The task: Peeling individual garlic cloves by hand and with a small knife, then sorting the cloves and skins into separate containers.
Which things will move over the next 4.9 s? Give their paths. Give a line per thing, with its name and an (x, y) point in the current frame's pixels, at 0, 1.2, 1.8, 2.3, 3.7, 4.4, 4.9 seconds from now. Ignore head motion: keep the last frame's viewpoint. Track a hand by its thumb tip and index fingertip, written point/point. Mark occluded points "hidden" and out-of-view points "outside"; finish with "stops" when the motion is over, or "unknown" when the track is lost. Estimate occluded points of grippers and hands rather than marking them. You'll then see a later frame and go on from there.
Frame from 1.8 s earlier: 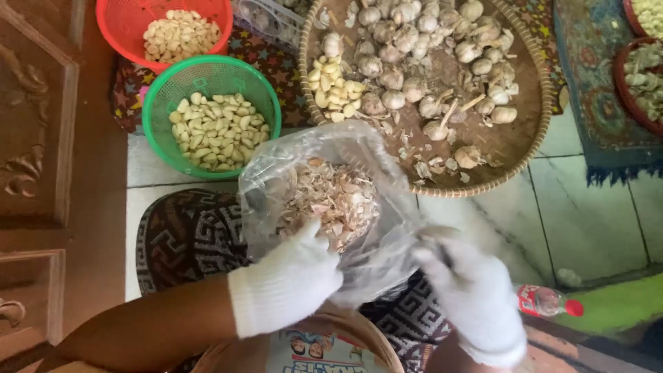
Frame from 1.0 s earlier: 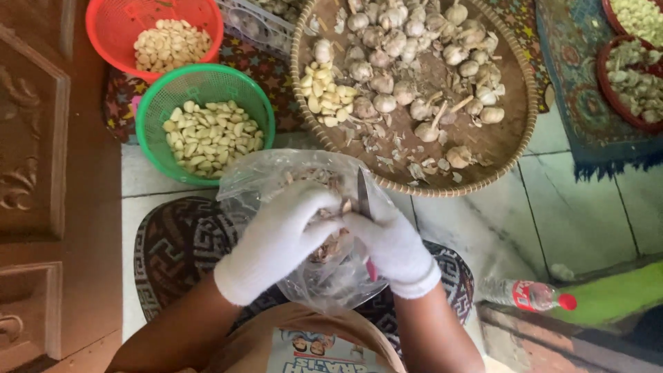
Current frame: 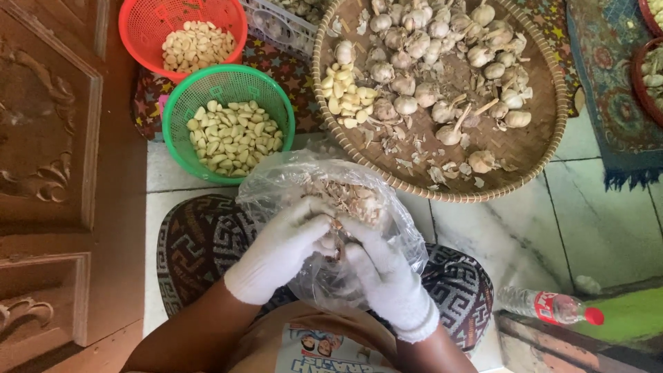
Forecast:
garlic clove: (336, 224) (336, 223) (336, 229) (339, 235) (349, 231) (351, 233) (339, 233)
left hand: (331, 223)/(340, 218) (329, 216)/(343, 216) (331, 221)/(345, 217) (340, 234)/(349, 229) (340, 235)/(347, 233) (346, 247)/(347, 253) (333, 225)/(330, 240)
right hand: (351, 253)/(340, 220) (349, 262)/(342, 230) (355, 255)/(348, 230) (348, 256)/(337, 228) (378, 242)/(376, 219) (367, 248)/(359, 224) (355, 263)/(352, 233)

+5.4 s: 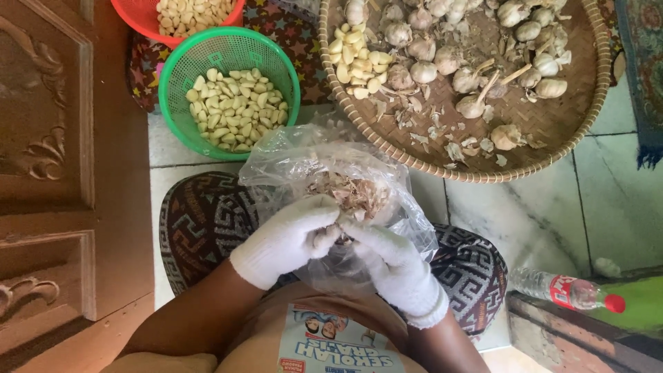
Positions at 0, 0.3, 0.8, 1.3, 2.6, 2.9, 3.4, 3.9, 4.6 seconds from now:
left hand: (334, 209)/(337, 217) (342, 221)/(339, 234) (339, 208)/(334, 217) (344, 217)/(345, 210) (344, 219)/(345, 202) (340, 219)/(343, 200) (343, 218)/(346, 196) (343, 214)/(351, 191) (344, 223)/(355, 201)
right hand: (355, 250)/(344, 225) (378, 228)/(377, 201) (354, 250)/(349, 222) (367, 238)/(352, 216) (359, 238)/(349, 213) (364, 240)/(351, 214) (361, 239)/(350, 212) (364, 233)/(351, 214) (364, 249)/(359, 215)

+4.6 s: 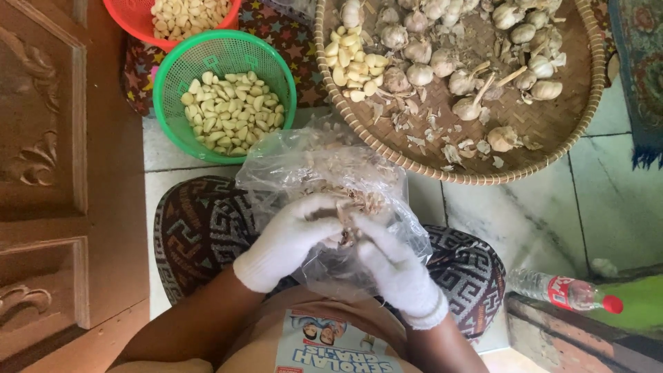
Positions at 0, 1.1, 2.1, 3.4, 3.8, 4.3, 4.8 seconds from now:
left hand: (341, 226)/(351, 204) (331, 215)/(337, 204) (342, 212)/(336, 206) (340, 212)/(345, 200) (342, 210)/(346, 200) (345, 219)/(348, 207) (336, 213)/(346, 198)
right hand: (361, 252)/(355, 217) (358, 240)/(347, 209) (362, 232)/(346, 212) (359, 245)/(348, 221) (343, 239)/(338, 214) (369, 224)/(358, 202) (358, 238)/(352, 212)

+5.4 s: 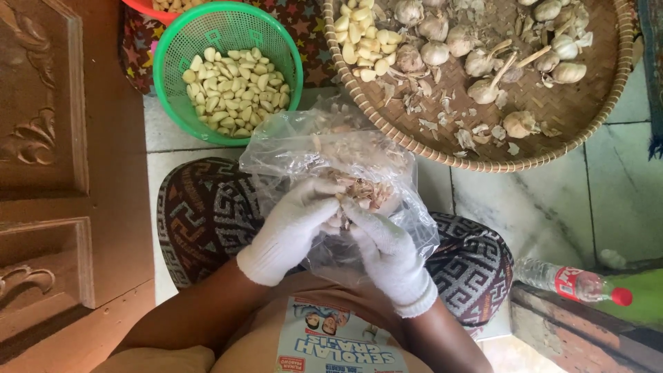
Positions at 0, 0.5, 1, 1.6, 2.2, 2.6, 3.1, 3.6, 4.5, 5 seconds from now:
small knife with pink handle: hidden hidden (357, 223) (362, 227) (357, 228) (353, 229) (354, 229) (377, 229) hidden hidden
garlic clove: (340, 201) (343, 210) (348, 210) (348, 207) (341, 212) (341, 209) (340, 211) (342, 205) (159, 6) hidden
left hand: (341, 205)/(345, 188) (344, 209)/(344, 199) (346, 211)/(344, 201) (340, 201)/(349, 200) (343, 212)/(345, 200) (345, 214)/(340, 200) (346, 218)/(344, 205) (334, 203)/(350, 194) (167, 19)/(171, 8) (124, 31)/(192, 34)
right hand: (353, 228)/(346, 200) (387, 203)/(383, 188) (363, 226)/(350, 202) (371, 221)/(356, 204) (386, 217)/(372, 202) (363, 237)/(346, 212) (367, 239)/(348, 215) (385, 220)/(376, 191) (353, 251)/(348, 219) (360, 227)/(355, 199)

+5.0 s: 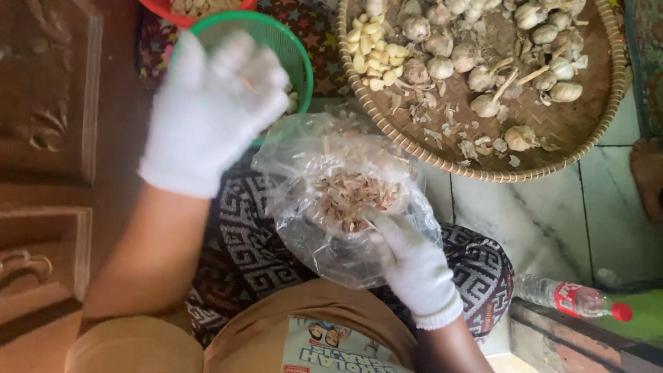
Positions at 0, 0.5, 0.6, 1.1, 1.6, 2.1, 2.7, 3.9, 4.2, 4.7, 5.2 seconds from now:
small knife with pink handle: hidden hidden (360, 205) (376, 187) (378, 137) (377, 179) (384, 190) (378, 200) (388, 191) stops
garlic clove: hidden hidden hidden hidden hidden (369, 157) (375, 175) (372, 187) (384, 176) stops
left hand: (179, 29)/(240, 36) (324, 159)/(364, 166) (334, 167)/(374, 169) (367, 182)/(371, 149) (355, 119)/(369, 103) (362, 170)/(366, 147) (370, 181)/(355, 176) (370, 198)/(356, 190) (381, 179)/(369, 174) (381, 181)/(370, 175) (380, 187)/(365, 184)
right hand: (371, 231)/(369, 204) (350, 214)/(358, 197) (344, 207)/(354, 191) (356, 186)/(364, 174) (384, 151)/(379, 120) (389, 190)/(362, 153) (393, 198)/(368, 161) (392, 215)/(379, 188) (395, 198)/(378, 170) (396, 207)/(382, 171) (396, 208)/(386, 180)

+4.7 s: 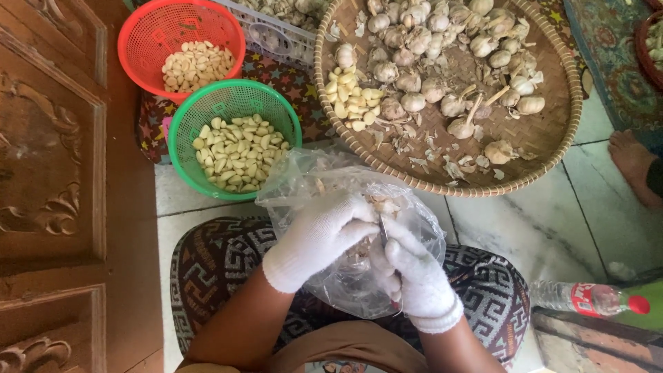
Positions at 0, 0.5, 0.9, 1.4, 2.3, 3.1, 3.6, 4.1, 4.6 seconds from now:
small knife with pink handle: (383, 236) (381, 233) (378, 237) (380, 231) (380, 229) (386, 207) (378, 230) stops
garlic clove: (377, 222) (376, 225) (373, 225) (377, 224) (372, 222) (363, 198) (372, 214) stops
left hand: (374, 225)/(361, 223) (374, 231)/(359, 232) (372, 231)/(365, 230) (380, 238)/(373, 222) (362, 223)/(364, 219) (362, 199)/(362, 195) (371, 224)/(366, 213) (375, 227)/(360, 222) (379, 224)/(370, 217)
right hand: (392, 248)/(373, 215) (393, 249)/(378, 224) (392, 250)/(376, 226) (390, 248)/(378, 223) (388, 236)/(370, 218) (393, 222)/(379, 196) (388, 243)/(377, 210) (389, 240)/(376, 213) (388, 238)/(377, 214)

